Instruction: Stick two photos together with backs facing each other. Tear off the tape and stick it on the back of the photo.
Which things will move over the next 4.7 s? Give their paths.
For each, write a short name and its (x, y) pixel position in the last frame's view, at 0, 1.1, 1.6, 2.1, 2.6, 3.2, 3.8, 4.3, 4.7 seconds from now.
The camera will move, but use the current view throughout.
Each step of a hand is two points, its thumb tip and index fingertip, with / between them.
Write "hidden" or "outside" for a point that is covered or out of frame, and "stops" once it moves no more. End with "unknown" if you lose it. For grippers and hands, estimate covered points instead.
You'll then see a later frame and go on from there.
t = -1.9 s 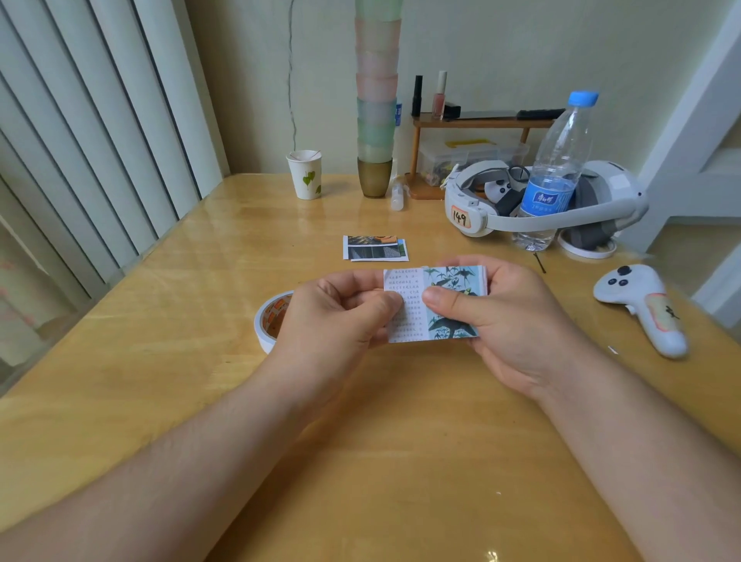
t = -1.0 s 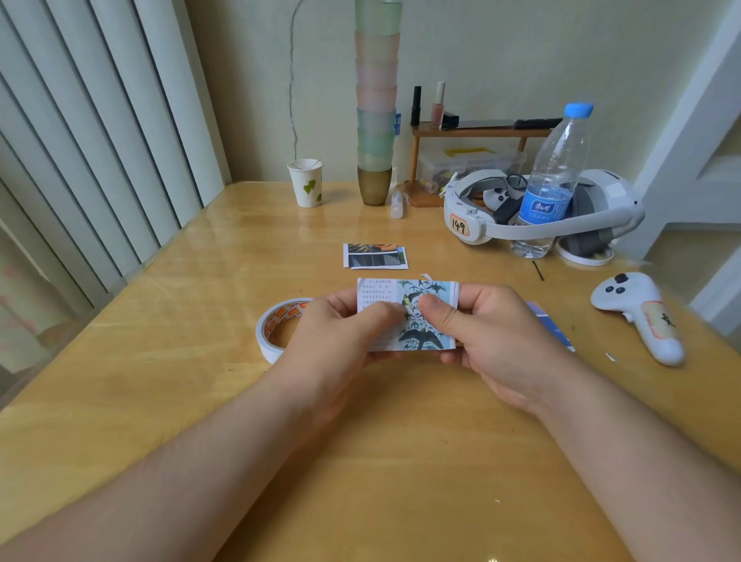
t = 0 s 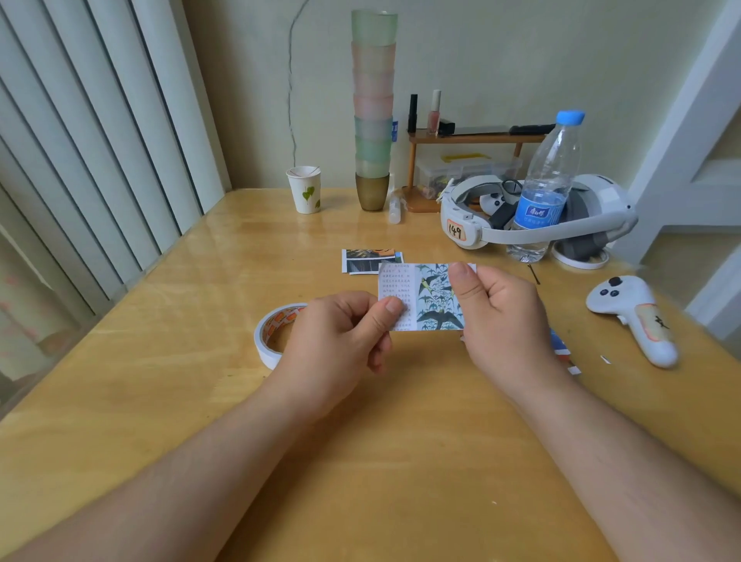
bird-pattern photo with text: (426, 297) (371, 256) stops
roll of white double-sided tape: (284, 334) (284, 334) (284, 334) (304, 335) (352, 305) (354, 306) (341, 311) (358, 314) (344, 294)
left hand: (397, 298)/(382, 345) (345, 261)/(340, 262) (337, 264)/(348, 261) (312, 387)/(303, 348) (358, 327)/(352, 323) (378, 328)/(375, 287) (369, 305)/(364, 308) (366, 284)/(363, 296) (354, 276)/(352, 283)
right hand: (458, 259)/(469, 304) (397, 255)/(397, 258) (450, 235)/(436, 244) (408, 306)/(397, 311) (386, 292)/(378, 271) (387, 298)/(383, 293) (385, 305)/(378, 309) (385, 289)/(381, 299) (375, 299)/(370, 302)

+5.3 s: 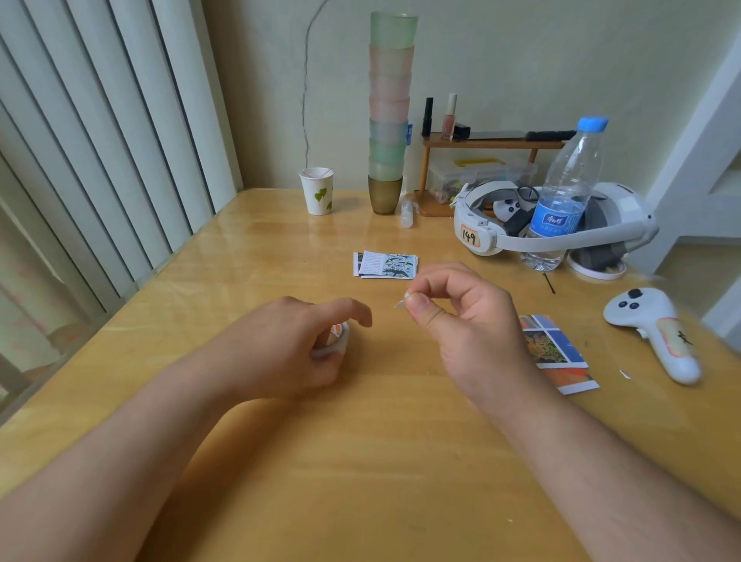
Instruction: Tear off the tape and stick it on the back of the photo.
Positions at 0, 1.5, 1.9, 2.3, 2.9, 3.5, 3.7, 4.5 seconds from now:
roll of white double-sided tape: (328, 342) (295, 341) stops
small piece of white tape: (402, 302) (387, 277) (380, 276) (396, 286) (409, 278) (420, 280) stops
left hand: (338, 345)/(367, 323) (383, 282)/(396, 280) (364, 277)/(389, 279) (355, 267)/(401, 288) (323, 250)/(419, 281) (383, 275)/(433, 279) (400, 305)/(424, 271) (406, 310)/(425, 285)
right hand: (407, 299)/(405, 302) (401, 285)/(390, 269) (413, 280)/(407, 261) (413, 274)/(396, 275) (417, 291)/(411, 254) (425, 284)/(422, 287) (426, 281)/(420, 286) (423, 281)/(414, 289)

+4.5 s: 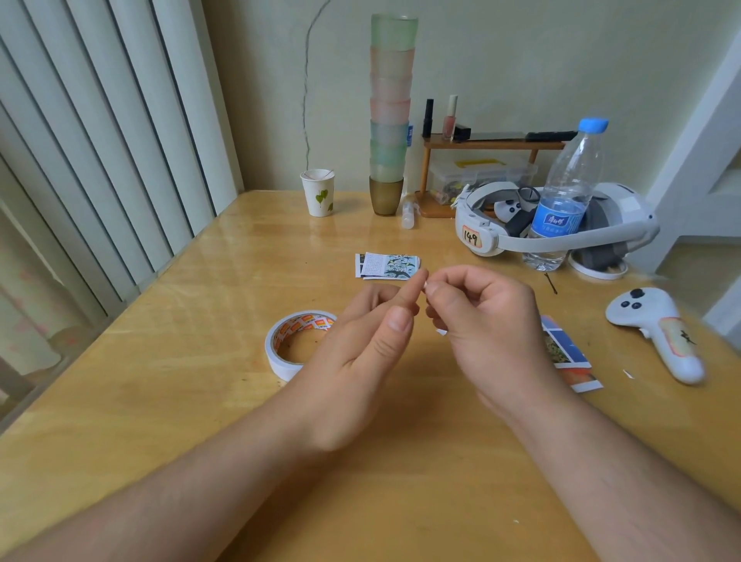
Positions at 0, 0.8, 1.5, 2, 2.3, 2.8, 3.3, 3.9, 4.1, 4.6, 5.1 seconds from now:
left hand: (411, 311)/(429, 286) (405, 306)/(428, 272) (426, 333)/(432, 291) (361, 272)/(431, 292) (346, 259)/(435, 295) (341, 256)/(425, 286) (379, 283)/(424, 279) (363, 272)/(434, 284) (361, 268)/(437, 278) (356, 272)/(429, 279) (366, 278)/(430, 283)
right hand: (427, 282)/(418, 290) (421, 286)/(419, 289) (424, 295)/(422, 302) (428, 290)/(427, 302) (426, 295)/(425, 301) (425, 290)/(420, 295) (429, 290)/(422, 300) (431, 288)/(425, 293) (424, 290)/(425, 296) (432, 286)/(431, 299) (426, 291)/(419, 298)

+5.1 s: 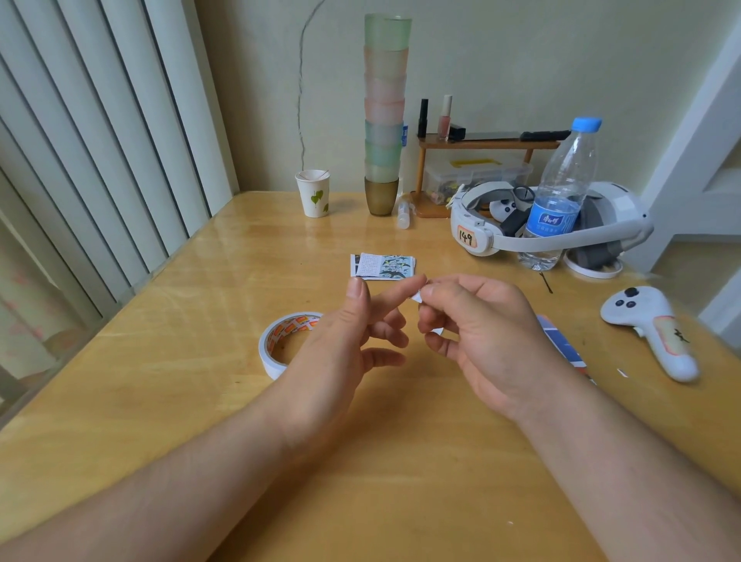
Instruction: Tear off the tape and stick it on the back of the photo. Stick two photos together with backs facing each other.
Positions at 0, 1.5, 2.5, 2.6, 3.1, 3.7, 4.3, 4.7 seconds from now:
small piece of white tape: (418, 297) (408, 287) (432, 299) (440, 297) (444, 324) (454, 328) (454, 328) hidden
colorful collage photo with blue strip: (560, 344) (560, 344) (560, 344) (560, 344) (560, 344) (551, 338) (576, 338) (475, 332)
left hand: (358, 279)/(423, 284) (340, 264)/(422, 284) (329, 260)/(414, 286) (323, 256)/(403, 278) (366, 281)/(430, 313) (452, 314)/(468, 322) (445, 326)/(467, 318) (427, 329)/(463, 286)
right hand: (419, 291)/(412, 298) (412, 288)/(407, 297) (434, 300)/(433, 306) (444, 299)/(447, 307) (459, 308)/(434, 311) (529, 350)/(520, 301) (545, 337)/(529, 269) (464, 317)/(459, 309)

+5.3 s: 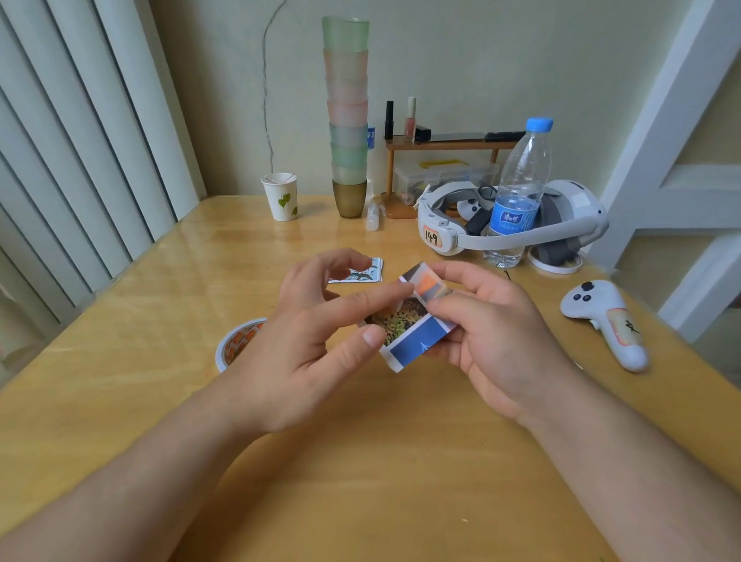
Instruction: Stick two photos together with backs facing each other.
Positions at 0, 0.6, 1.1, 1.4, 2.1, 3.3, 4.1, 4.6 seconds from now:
colorful collage photo with blue strip: (410, 319) (406, 311) (407, 311) (422, 306) (419, 301) (395, 311) (402, 327) (398, 320)
orange portrait photo: (528, 371) (528, 371) (528, 371) (528, 371) (528, 371) (528, 371) (527, 367) (523, 325)
left hand: (374, 323)/(405, 288) (385, 336)/(408, 297) (393, 345)/(412, 289) (408, 367)/(419, 271) (441, 381)/(397, 257) (362, 306)/(372, 325) (371, 318)/(390, 332) (371, 312)/(388, 331)
right hand: (423, 296)/(415, 270) (427, 302)/(409, 294) (417, 304)/(399, 284) (430, 292)/(402, 267) (426, 295)/(402, 273) (463, 294)/(458, 301) (493, 362)/(502, 335) (514, 295)/(519, 292)

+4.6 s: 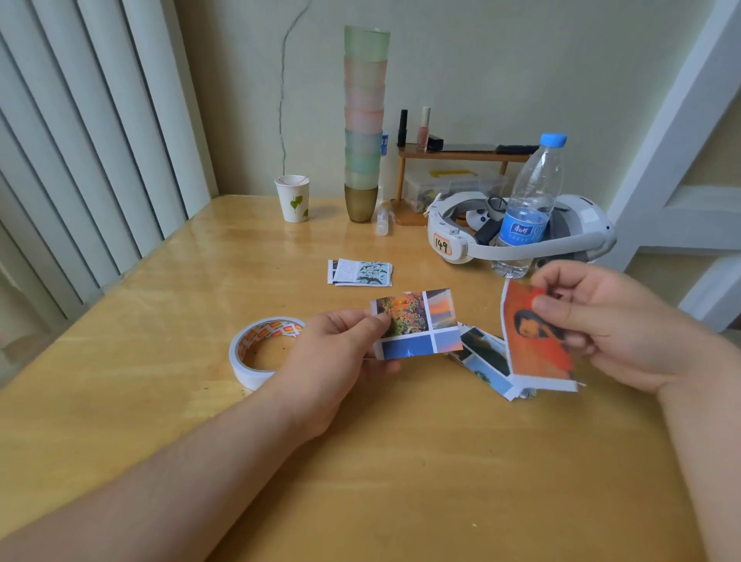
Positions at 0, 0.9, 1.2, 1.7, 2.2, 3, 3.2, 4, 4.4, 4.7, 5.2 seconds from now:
colorful collage photo with blue strip: (417, 324) (404, 299) (404, 300) hidden hidden hidden hidden hidden hidden hidden hidden
orange portrait photo: (540, 335) (419, 308) (414, 313) (420, 309) (424, 306) (422, 306) (423, 307) (426, 322) (420, 320) (409, 329) (414, 327)
left hand: (385, 316)/(401, 335) (392, 319)/(403, 303) (396, 318)/(390, 284) (385, 303)/(387, 285) (375, 303)/(391, 280) (378, 304)/(386, 283) (376, 306)/(385, 288) (379, 311)/(393, 290) (408, 324)/(414, 317) (401, 322)/(411, 315) (405, 326)/(415, 325)
right hand: (528, 305)/(533, 303) (447, 296)/(445, 299) (439, 298)/(440, 307) (446, 294)/(451, 304) (452, 293)/(455, 299) (451, 290)/(453, 301) (448, 294)/(456, 304) (419, 321)/(427, 294) (419, 320)/(418, 298) (411, 324)/(402, 323) (417, 318)/(410, 327)

